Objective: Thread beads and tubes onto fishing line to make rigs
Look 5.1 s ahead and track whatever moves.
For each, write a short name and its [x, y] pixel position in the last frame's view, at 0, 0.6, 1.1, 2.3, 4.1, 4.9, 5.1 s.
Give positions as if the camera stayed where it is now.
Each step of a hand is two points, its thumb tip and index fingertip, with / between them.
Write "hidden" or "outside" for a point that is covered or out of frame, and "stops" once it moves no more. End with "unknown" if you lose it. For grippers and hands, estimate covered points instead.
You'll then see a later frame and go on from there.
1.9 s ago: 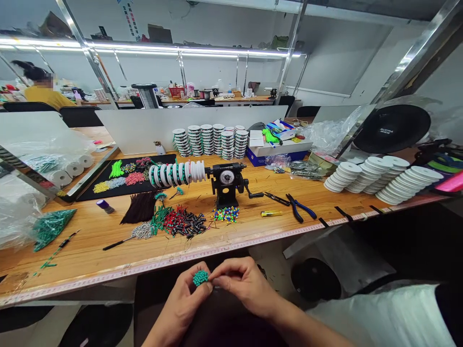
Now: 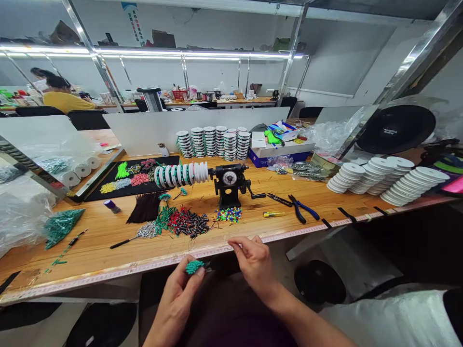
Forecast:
bunch of green stopper beads on wires: [194, 267] [195, 273] [195, 274] [198, 277] hidden [200, 265] [202, 266]
left hand: [205, 266]/[201, 273] [210, 270]/[200, 285] [210, 272]/[202, 287] [219, 277]/[216, 277] unknown
right hand: [233, 240]/[228, 244] [212, 265]/[215, 271] [216, 263]/[216, 269] [217, 264]/[218, 272] [237, 250]/[232, 261] [227, 245]/[227, 252] [217, 264]/[218, 272]

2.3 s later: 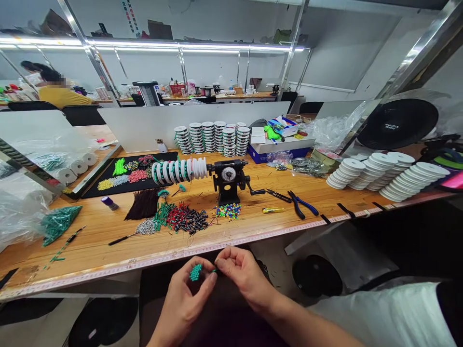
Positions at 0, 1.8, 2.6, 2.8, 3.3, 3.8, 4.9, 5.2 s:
bunch of green stopper beads on wires: [196, 273] hidden [198, 262] [200, 262] [197, 268] [199, 270] stops
right hand: [215, 261]/[217, 268] [235, 246]/[230, 257] [226, 241]/[226, 248] [215, 260]/[216, 268] [214, 260]/[215, 266] [219, 255]/[218, 262] [218, 254]/[219, 267] [216, 259]/[217, 272]

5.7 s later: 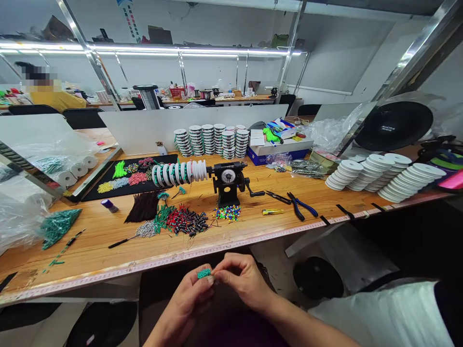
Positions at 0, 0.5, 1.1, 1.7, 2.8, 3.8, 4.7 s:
bunch of green stopper beads on wires: [204, 275] [208, 277] [190, 279] [171, 273] [147, 239] [184, 269] [184, 271]
left hand: [217, 274]/[208, 283] [222, 280]/[218, 285] [217, 272]/[216, 276] [198, 271]/[192, 284] [165, 237]/[162, 234] [204, 262]/[206, 264] [205, 264]/[207, 265]
right hand: [212, 272]/[212, 280] [222, 260]/[229, 276] [214, 270]/[212, 267] [217, 287]/[208, 272] [222, 255]/[223, 263] [220, 270]/[222, 281] [218, 273]/[220, 282]

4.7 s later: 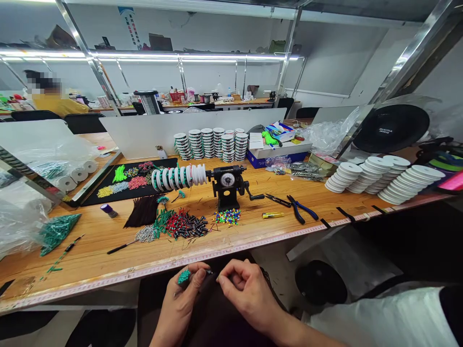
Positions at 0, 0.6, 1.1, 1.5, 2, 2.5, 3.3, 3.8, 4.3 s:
bunch of green stopper beads on wires: [184, 278] [188, 282] [193, 293] [185, 280] [186, 284] [192, 281] [198, 288] [183, 274] [200, 271]
small black and green tube piece: [210, 273] [213, 275] [212, 279] [211, 277] [213, 279] [216, 281] [217, 283] hidden hidden
left hand: [205, 269]/[207, 271] [210, 275]/[211, 277] [205, 276]/[209, 283] [202, 270]/[206, 274] [210, 282]/[208, 284] [212, 283]/[210, 286] [209, 284]/[209, 292] [207, 275]/[203, 279] [210, 270]/[207, 282]
right hand: [218, 280]/[220, 289] [214, 274]/[209, 286] [212, 278]/[209, 292] [212, 276]/[210, 286] [212, 285]/[213, 280] [221, 284]/[212, 278] [219, 289]/[215, 286] [214, 272]/[216, 282] [217, 264]/[216, 271]

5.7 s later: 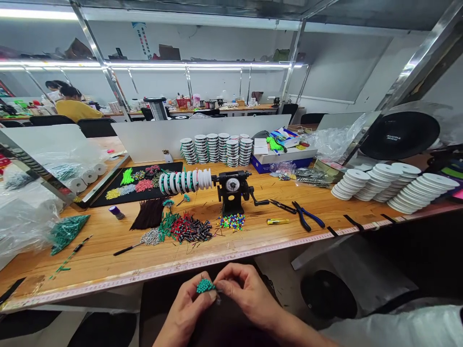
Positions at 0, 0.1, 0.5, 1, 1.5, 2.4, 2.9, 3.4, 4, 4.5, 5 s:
bunch of green stopper beads on wires: [205, 286] [209, 283] [204, 281] [209, 283] [203, 284] [162, 277] [154, 273] [112, 238] stops
black thread snips: [283, 206] [283, 206] [283, 206] [283, 206] [283, 206] [283, 206] [283, 206] [283, 206] [283, 206] [283, 201] [280, 216]
small black and green tube piece: hidden hidden hidden hidden [218, 281] hidden hidden hidden hidden [226, 287] hidden
left hand: [214, 290]/[207, 301] [218, 288]/[214, 295] [219, 280]/[217, 292] [225, 283]/[213, 296] [220, 283]/[218, 293] [184, 270]/[183, 282] [173, 262]/[171, 271] [124, 229]/[114, 231] [230, 269]/[230, 280] [221, 274]/[219, 287] [221, 276]/[221, 288]
right hand: [214, 283]/[213, 289] [215, 278]/[215, 286] [219, 274]/[217, 280] [224, 272]/[224, 280] [225, 270]/[226, 281] [229, 281]/[226, 286] [221, 281]/[224, 294] [236, 262]/[236, 263] [240, 251]/[233, 252] [290, 206]/[285, 204] [281, 214]/[271, 220]

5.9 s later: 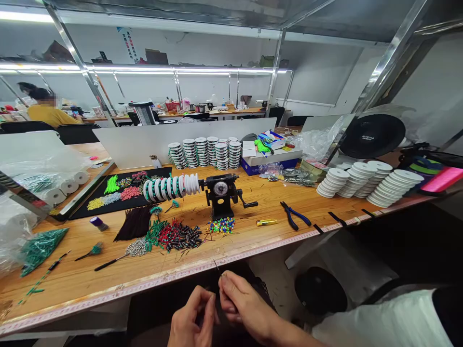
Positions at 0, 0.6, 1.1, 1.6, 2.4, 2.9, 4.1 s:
black thread snips: [219, 273] [269, 203] [269, 207] stops
left hand: [218, 296]/[216, 317] [215, 288]/[216, 297] [209, 292]/[210, 295] [205, 287]/[207, 293] [198, 300]/[204, 301] [135, 232]/[130, 238] [120, 213]/[121, 221]
right hand: [220, 277]/[226, 297] [266, 210]/[263, 208] [259, 246]/[257, 253] [234, 297]/[243, 294] [205, 293]/[202, 302] [201, 298]/[207, 310] [208, 284]/[213, 295]

